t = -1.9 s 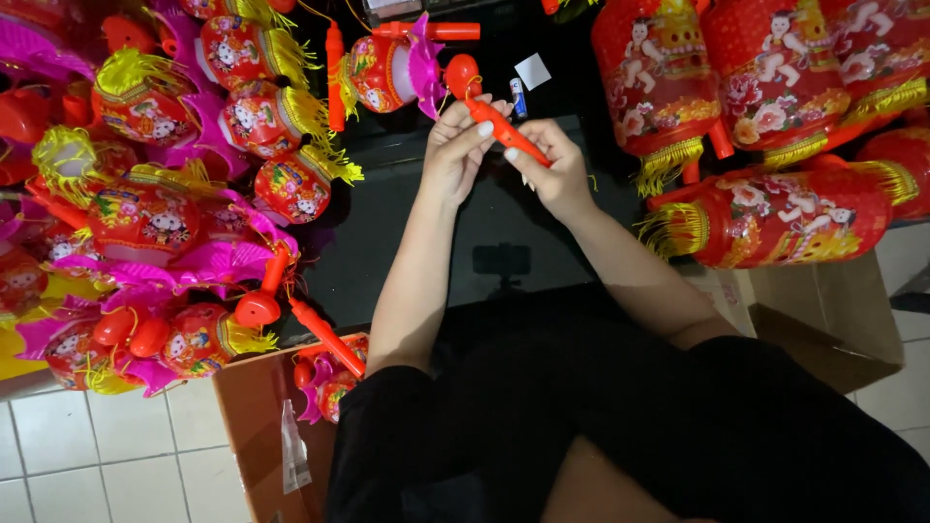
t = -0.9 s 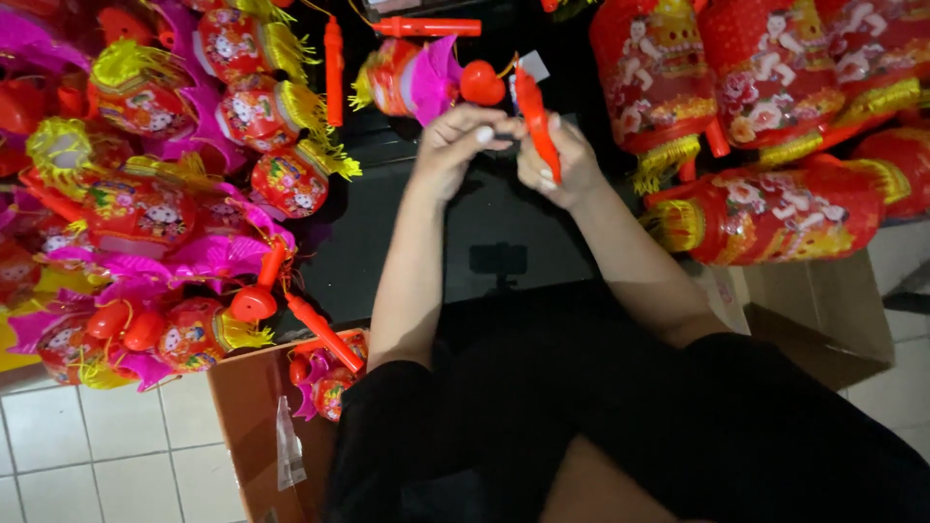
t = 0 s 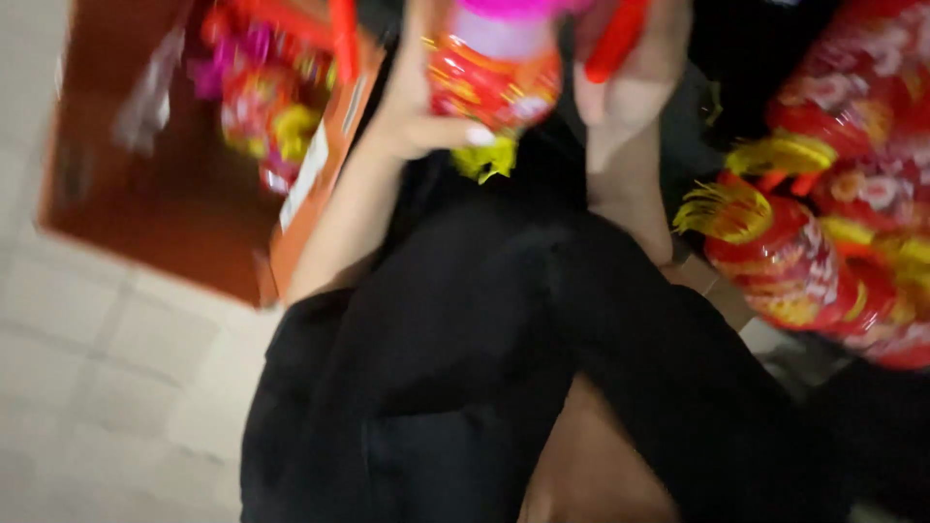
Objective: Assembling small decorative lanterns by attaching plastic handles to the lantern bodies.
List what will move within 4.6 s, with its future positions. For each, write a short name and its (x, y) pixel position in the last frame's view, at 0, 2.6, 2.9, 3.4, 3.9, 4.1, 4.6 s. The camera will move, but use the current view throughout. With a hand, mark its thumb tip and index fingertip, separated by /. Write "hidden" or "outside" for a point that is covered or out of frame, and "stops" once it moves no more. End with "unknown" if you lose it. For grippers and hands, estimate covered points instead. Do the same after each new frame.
small red lantern with pink roof and yellow fringe: (494, 70) hidden outside (773, 23) (777, 4) (808, 33) outside
red plastic tube handle: (618, 36) hidden (679, 51) (653, 12) (727, 24) (734, 78) (916, 7)
left hand: (485, 135)/outside outside outside (706, 12)/outside outside (838, 34)/outside (748, 69)/outside

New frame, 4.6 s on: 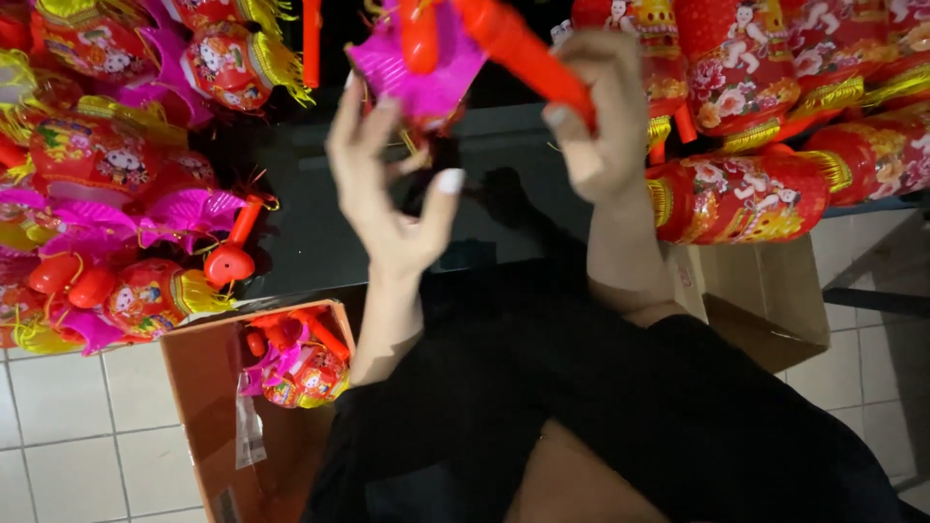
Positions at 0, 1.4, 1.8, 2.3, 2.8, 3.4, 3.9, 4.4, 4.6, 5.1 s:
small red lantern with pink roof and yellow fringe: (418, 76) (437, 77) (441, 81) (430, 92) (454, 78) (474, 59) (472, 75) (485, 70) (459, 87) (430, 73)
red plastic tube handle: (535, 62) (540, 64) (529, 65) (514, 74) (513, 69) (537, 71) (537, 81) (544, 75) (520, 81) (520, 63)
left hand: (455, 171)/(395, 98) (430, 116)/(432, 69) (429, 117)/(443, 81) (409, 128)/(440, 88) (447, 115)/(449, 76) (418, 85)/(419, 85) (371, 83)/(384, 89) (451, 140)/(433, 55) (474, 138)/(463, 84) (437, 110)/(414, 56)
right hand: (552, 99)/(552, 77) (548, 52)/(513, 44) (533, 52)/(512, 29) (519, 69)/(490, 62) (473, 123)/(481, 52) (482, 109)/(508, 50) (493, 124)/(496, 66) (508, 122)/(504, 63) (509, 90)/(482, 59) (532, 58)/(496, 57)

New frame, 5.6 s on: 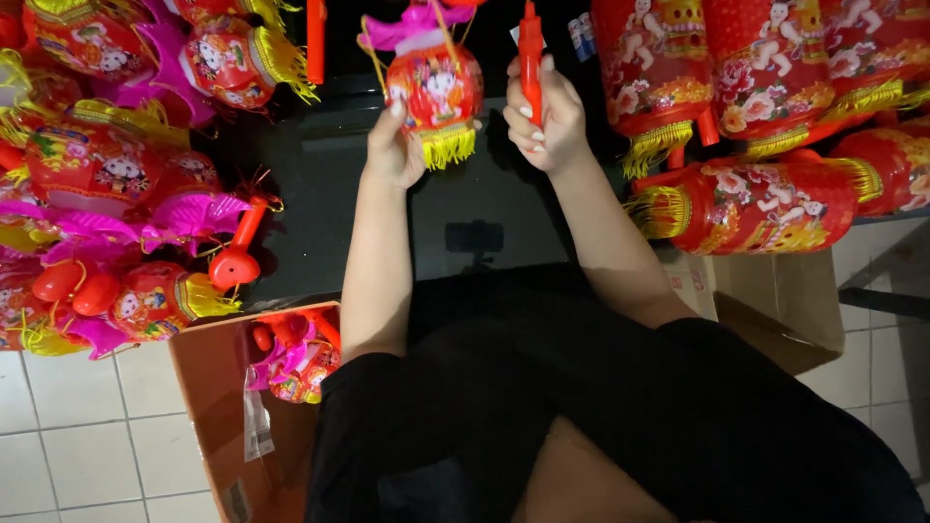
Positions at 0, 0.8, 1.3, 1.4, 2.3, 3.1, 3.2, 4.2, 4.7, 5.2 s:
small red lantern with pink roof and yellow fringe: (433, 84) (442, 88) (443, 86) (445, 84) (424, 86) (330, 157) stops
red plastic tube handle: (532, 68) (528, 103) (516, 112) (518, 107) (548, 79) (519, 94) (512, 84) (498, 99) (480, 83) (476, 74)
left hand: (403, 109)/(439, 77) (432, 128)/(411, 64) (445, 112)/(412, 54) (437, 109)/(414, 55) (422, 121)/(399, 59) (410, 172)/(358, 125) (440, 174)/(407, 143) (478, 82)/(482, 54) (447, 71)/(449, 54) (436, 61)/(438, 44)
right hand: (548, 62)/(509, 70) (527, 134)/(485, 131) (484, 125)/(460, 141) (491, 128)/(467, 148) (567, 53)/(521, 69) (511, 112)/(514, 88) (512, 100)/(512, 84) (501, 85)/(487, 91) (489, 98)/(488, 73) (493, 94)/(499, 84)

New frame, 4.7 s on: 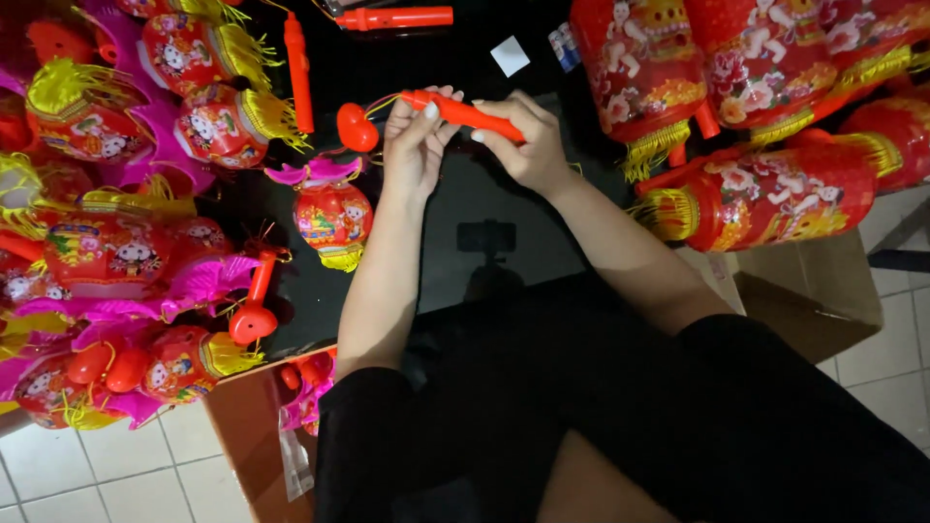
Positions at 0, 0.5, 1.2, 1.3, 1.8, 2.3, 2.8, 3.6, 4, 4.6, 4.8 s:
red plastic tube handle: (468, 116) (463, 108) (462, 109) (462, 110) (461, 112) (463, 113) (439, 108) (436, 123) stops
left hand: (434, 109)/(434, 91) (421, 101)/(421, 84) (416, 97)/(418, 82) (417, 99)/(419, 82) (412, 93)/(419, 84) (407, 92)/(416, 86) (409, 88)/(439, 88) (419, 102)/(434, 113) stops
right hand: (479, 131)/(475, 107) (482, 126)/(488, 114) (480, 129)/(484, 111) (486, 126)/(479, 111) (473, 132)/(486, 117) (478, 131)/(488, 118) (472, 141)/(475, 112) (518, 58)/(535, 18) (535, 74)/(538, 28) (478, 83)/(471, 68) (484, 74)/(465, 48)

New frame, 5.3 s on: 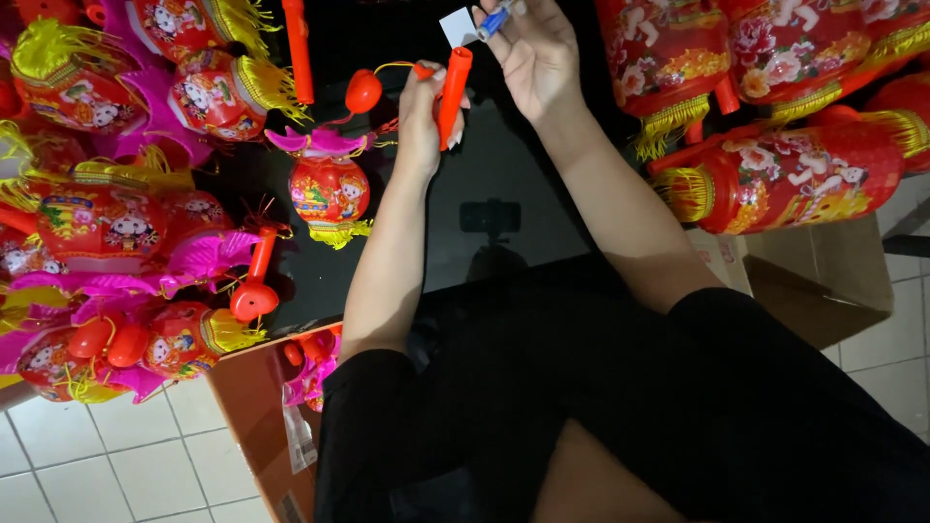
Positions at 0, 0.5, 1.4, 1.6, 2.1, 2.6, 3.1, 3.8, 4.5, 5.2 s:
small red lantern with pink roof and yellow fringe: (328, 186) (328, 186) (328, 186) (328, 186) (328, 186) (328, 186) (328, 186) (328, 186) (331, 175) (338, 166)
red plastic tube handle: (453, 99) (460, 99) (454, 100) (456, 98) (457, 100) (481, 65) (474, 88) (468, 88) (488, 115) (483, 126)
blue and white battery: (494, 23) (477, 45) hidden hidden hidden hidden hidden hidden hidden hidden
left hand: (440, 75)/(447, 82) (448, 77)/(451, 82) (440, 76)/(446, 83) (442, 75)/(447, 82) (444, 75)/(448, 81) (426, 60)/(427, 47) (448, 74)/(438, 63) (452, 79)/(446, 55) (451, 90)/(451, 55) (451, 109)/(456, 73)
right hand: (512, 14)/outside (482, 42)/(488, 31) (497, 24)/(486, 9) (512, 6)/(502, 6) (472, 51)/(460, 42) (475, 46)/(456, 29) (467, 96)/(470, 77) (468, 100)/(470, 91) (484, 88)/(460, 103) (481, 111)/(451, 121)

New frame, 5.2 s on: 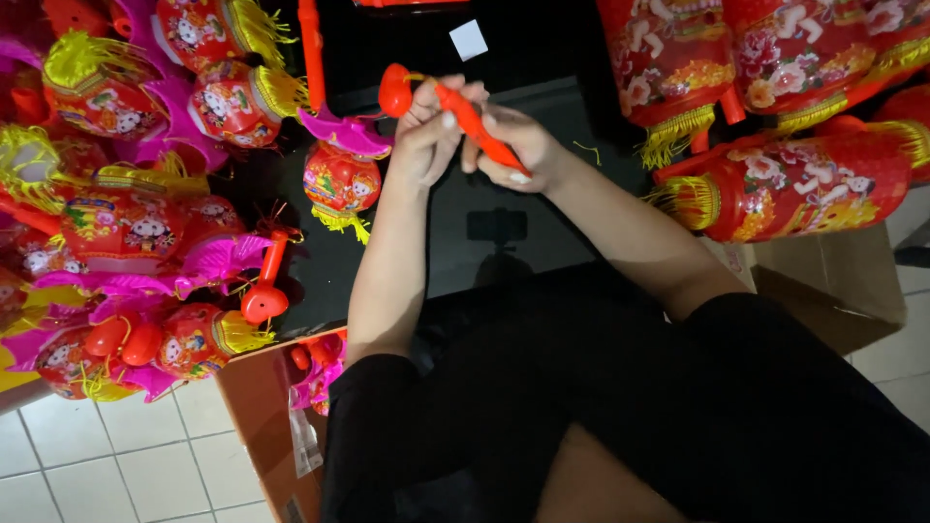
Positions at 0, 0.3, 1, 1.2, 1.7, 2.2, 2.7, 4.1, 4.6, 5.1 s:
small red lantern with pink roof and yellow fringe: (343, 173) (344, 166) (352, 154) (357, 150) (421, 108) (433, 105) (433, 108) (444, 91) (428, 104) (467, 198)
red plastic tube handle: (485, 135) (484, 129) (484, 131) (490, 126) (521, 102) (538, 72) (525, 73) (511, 75) (514, 105) (518, 137)
left hand: (454, 118)/(459, 84) (452, 108)/(457, 73) (459, 117)/(473, 77) (467, 114)/(482, 73) (417, 111)/(357, 31) (409, 105)/(427, 78) (400, 127)/(425, 97) (471, 134)/(414, 73) (445, 145)/(391, 96) (443, 233)/(412, 197)
right hand: (483, 121)/(454, 130) (482, 112)/(473, 137) (489, 110)/(467, 142) (496, 107)/(496, 163) (527, 87)/(499, 111) (553, 64)/(519, 87) (545, 57)/(510, 85) (506, 91)/(498, 75) (483, 132)/(482, 110) (523, 226)/(535, 216)

